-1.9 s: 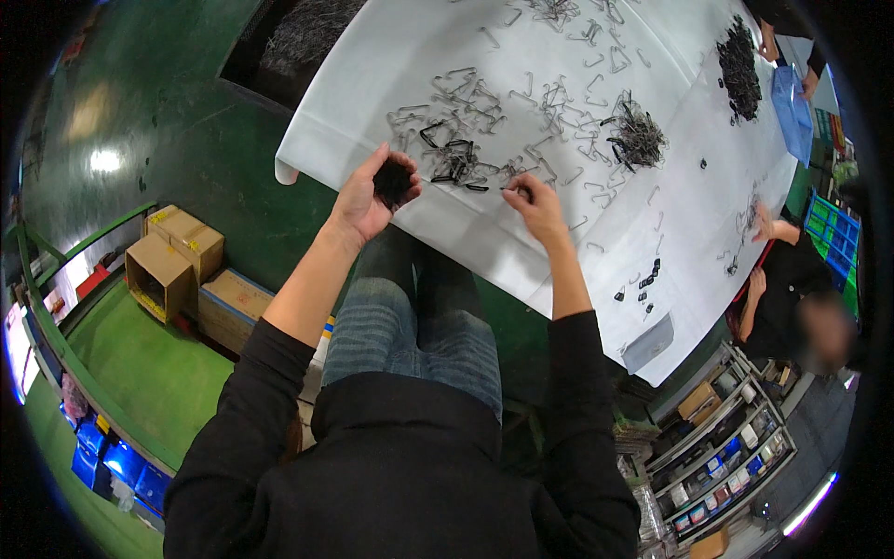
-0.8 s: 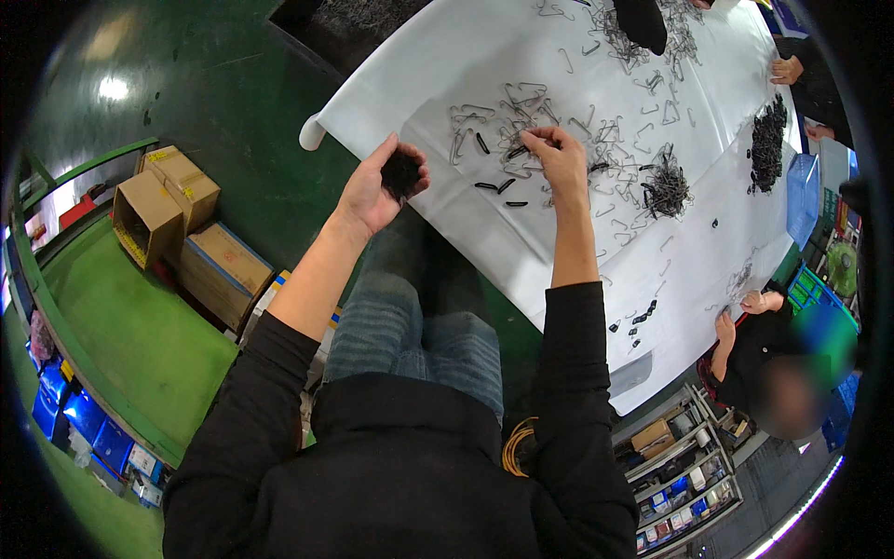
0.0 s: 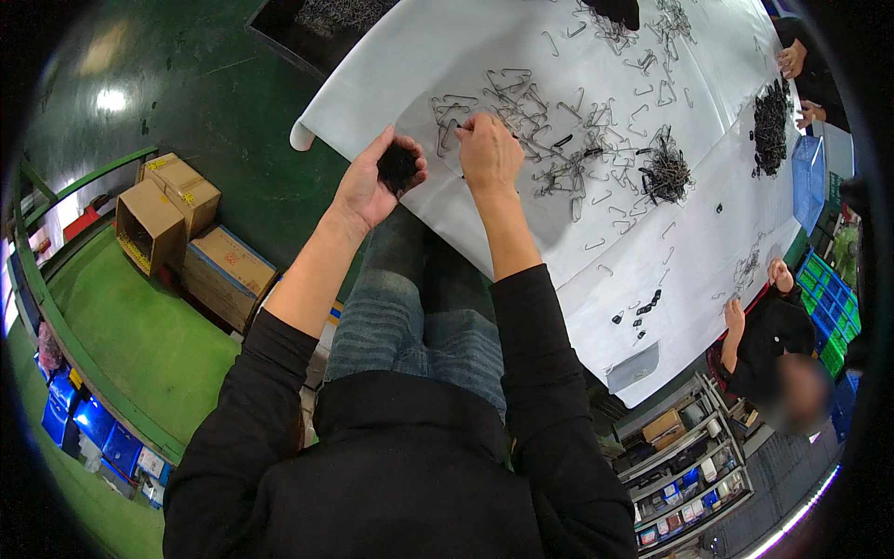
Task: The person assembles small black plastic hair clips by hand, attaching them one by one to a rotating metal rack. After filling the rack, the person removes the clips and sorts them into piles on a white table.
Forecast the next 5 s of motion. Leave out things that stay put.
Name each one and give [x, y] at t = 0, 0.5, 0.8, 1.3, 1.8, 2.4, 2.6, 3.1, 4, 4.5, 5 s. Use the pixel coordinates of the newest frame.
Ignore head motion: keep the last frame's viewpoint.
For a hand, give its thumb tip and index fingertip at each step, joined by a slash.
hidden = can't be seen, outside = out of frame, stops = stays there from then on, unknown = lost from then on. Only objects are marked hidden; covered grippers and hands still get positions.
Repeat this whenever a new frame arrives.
handful of black plastic clips: [397, 166] [395, 163] [402, 165] [417, 172] [567, 188] [663, 91] [710, 8] hidden hidden hidden hidden
small bunch of black plastic clips: hidden hidden hidden hidden hidden hidden hidden hidden hidden [582, 137] [533, 129]
left hand: [386, 127]/[406, 146] [385, 124]/[405, 143] [390, 125]/[412, 145] [403, 130]/[425, 150] [550, 131]/[573, 164] [632, 59]/[651, 76] outside unknown
right hand: [463, 130]/[476, 125] [475, 176]/[480, 167] [482, 179]/[492, 177] [507, 176]/[504, 182] [535, 145]/[542, 145] [687, 107]/[699, 101] [710, 150]/[717, 145] [653, 188]/[662, 183] [585, 160]/[589, 150] [594, 195]/[590, 196] [516, 196]/[525, 186]

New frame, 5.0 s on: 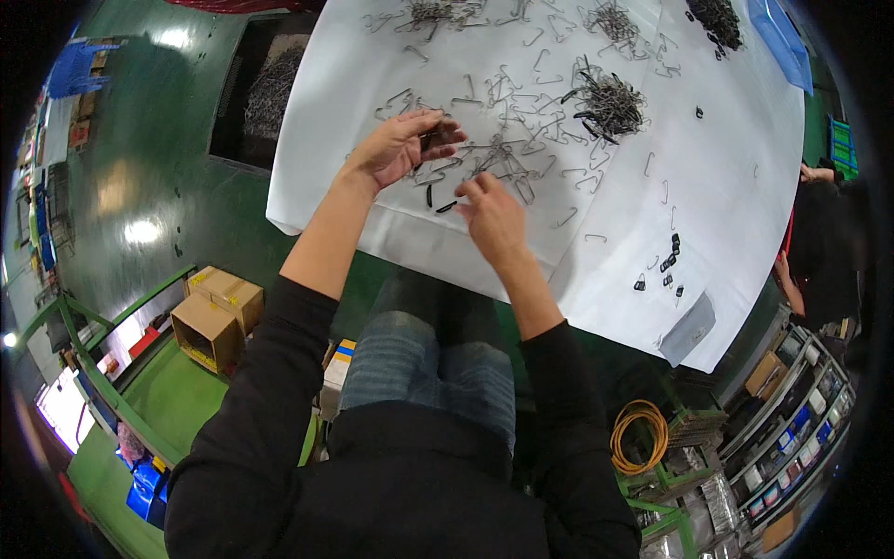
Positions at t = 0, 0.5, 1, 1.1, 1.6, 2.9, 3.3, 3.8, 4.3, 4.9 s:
small bunch of black plastic clips: [433, 138] [426, 157] [388, 164] [385, 168] [373, 169] [408, 206] [447, 225] [448, 220] [443, 216] [452, 227]
metal wire spring: hidden hidden hidden hidden hidden hidden [633, 257] [596, 229] stops
left hand: [433, 116]/[444, 121] [432, 165]/[423, 156] [392, 145]/[401, 142] [386, 146]/[399, 145] [367, 138]/[372, 157] [417, 171]/[415, 194] [459, 189]/[453, 213] [459, 184]/[455, 208] [453, 179]/[450, 204] [462, 188]/[459, 215]
right hand: [466, 205]/[469, 192] [436, 202]/[446, 196] [434, 204]/[436, 200] [436, 200]/[439, 194] [604, 190]/[637, 193] [660, 286]/[664, 284] [651, 280]/[649, 277] [664, 297]/[669, 298] [667, 294]/[670, 294] [664, 276]/[674, 272]

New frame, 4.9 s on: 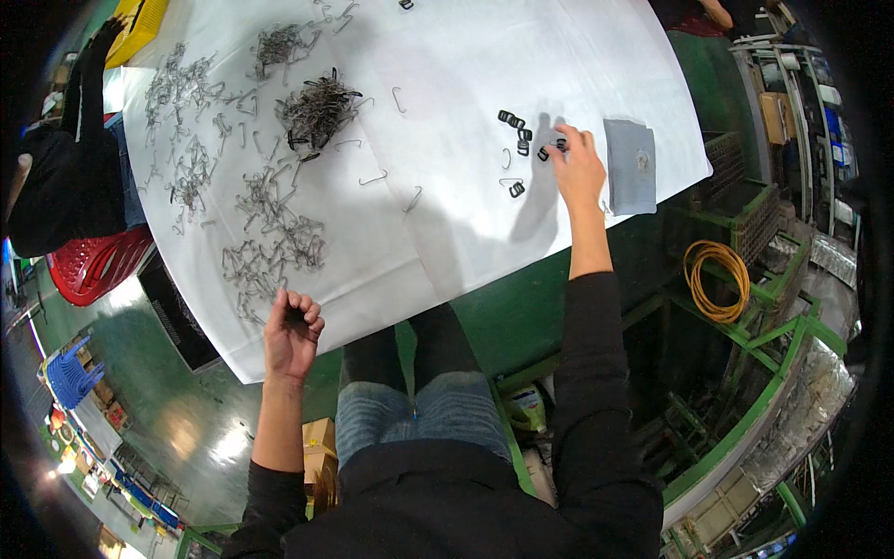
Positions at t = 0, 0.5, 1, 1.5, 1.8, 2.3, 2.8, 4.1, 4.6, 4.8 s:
small bunch of black plastic clips: [295, 317] [300, 321] [299, 326] [283, 353] [269, 373] [235, 392] [225, 397] [208, 415] [222, 347] [248, 305]
loose pile of metal wire springs: [275, 242] [275, 242] [275, 242] [275, 242] [260, 259] [280, 256] [278, 267] hidden hidden hidden
tangled clump of black clips and wire springs: [317, 112] [317, 112] [317, 112] [317, 112] [317, 112] [310, 143] [326, 149] [326, 149] [331, 148] [292, 172]
left hand: [277, 289]/[291, 306] [281, 294]/[294, 310] [281, 299]/[295, 315] [265, 334]/[279, 345] [250, 356]/[265, 366] [220, 377]/[231, 386] [211, 384]/[221, 393] [194, 403]/[201, 407] [202, 335]/[219, 334] [226, 289]/[245, 289]
right hand: [551, 150]/[557, 136] [588, 155]/[589, 154] [451, 194]/[473, 156] [343, 193]/[351, 150] [279, 252]/[267, 216] [310, 181]/[302, 157] [247, 258]/[233, 233] [205, 319]/[187, 294] [330, 142]/[331, 120] [297, 158]/[294, 142]

